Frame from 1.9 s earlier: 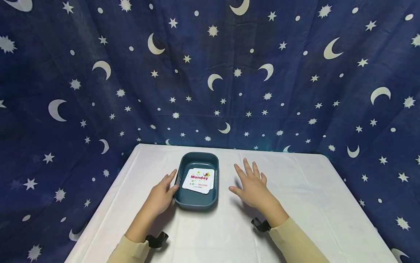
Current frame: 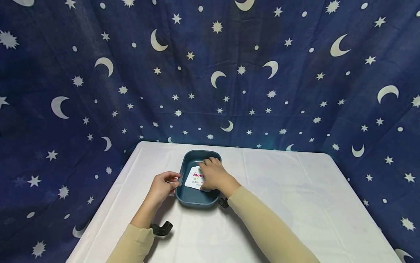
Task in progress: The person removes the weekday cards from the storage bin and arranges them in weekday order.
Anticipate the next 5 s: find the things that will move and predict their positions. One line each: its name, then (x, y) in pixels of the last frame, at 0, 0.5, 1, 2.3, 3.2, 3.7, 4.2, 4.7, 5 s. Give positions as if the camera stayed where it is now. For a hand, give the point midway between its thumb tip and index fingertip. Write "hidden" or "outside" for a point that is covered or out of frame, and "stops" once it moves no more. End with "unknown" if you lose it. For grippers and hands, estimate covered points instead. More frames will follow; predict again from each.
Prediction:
white Monday flashcard: (201, 178) (200, 177) (201, 177) (203, 175) (219, 168) (229, 165) (236, 166) (235, 171) (235, 172)
right hand: (200, 176) (200, 178) (200, 177) (207, 165) (225, 159) (235, 157) (240, 159) (239, 164) (240, 165)

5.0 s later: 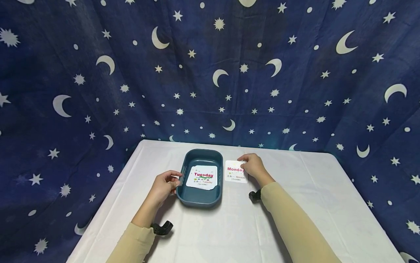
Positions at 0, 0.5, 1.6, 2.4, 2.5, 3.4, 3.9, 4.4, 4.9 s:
right hand: (242, 165) (243, 162) (235, 153) (210, 162) (207, 164) (199, 174) (201, 176) (201, 175) (203, 171)

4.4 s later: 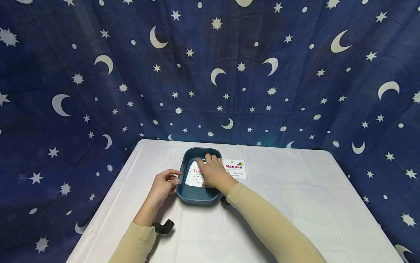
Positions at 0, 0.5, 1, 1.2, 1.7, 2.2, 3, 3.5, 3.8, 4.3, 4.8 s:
white Tuesday flashcard: (201, 174) (202, 173) (202, 171) (203, 170) (206, 167) (223, 165) (252, 167) (258, 170) stops
right hand: (200, 174) (202, 169) (207, 163) (208, 161) (213, 159) (230, 157) (259, 158) (264, 162) (264, 163) (264, 163) (267, 161)

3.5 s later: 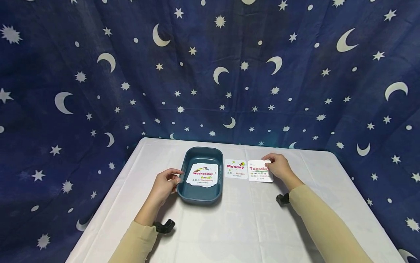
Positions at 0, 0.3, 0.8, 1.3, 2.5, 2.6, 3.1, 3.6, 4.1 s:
right hand: (266, 162) (266, 163) (267, 164) (269, 161) (241, 152) (237, 153) (216, 160) (205, 167) (203, 170)

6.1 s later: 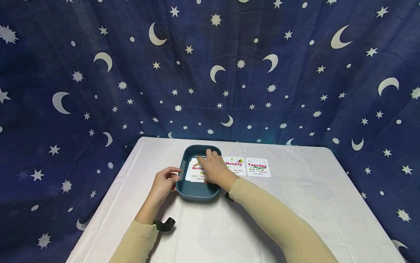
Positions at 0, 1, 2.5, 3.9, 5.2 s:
white Wednesday flashcard: (201, 169) (201, 171) (221, 159) (275, 164) (282, 169)
right hand: (202, 169) (207, 164) (229, 149) (283, 154) (290, 160)

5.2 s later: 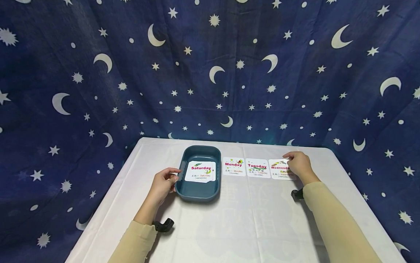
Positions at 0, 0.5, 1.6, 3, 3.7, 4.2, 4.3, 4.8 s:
right hand: (290, 161) (291, 160) (274, 151) (213, 159) (203, 167) (203, 167) stops

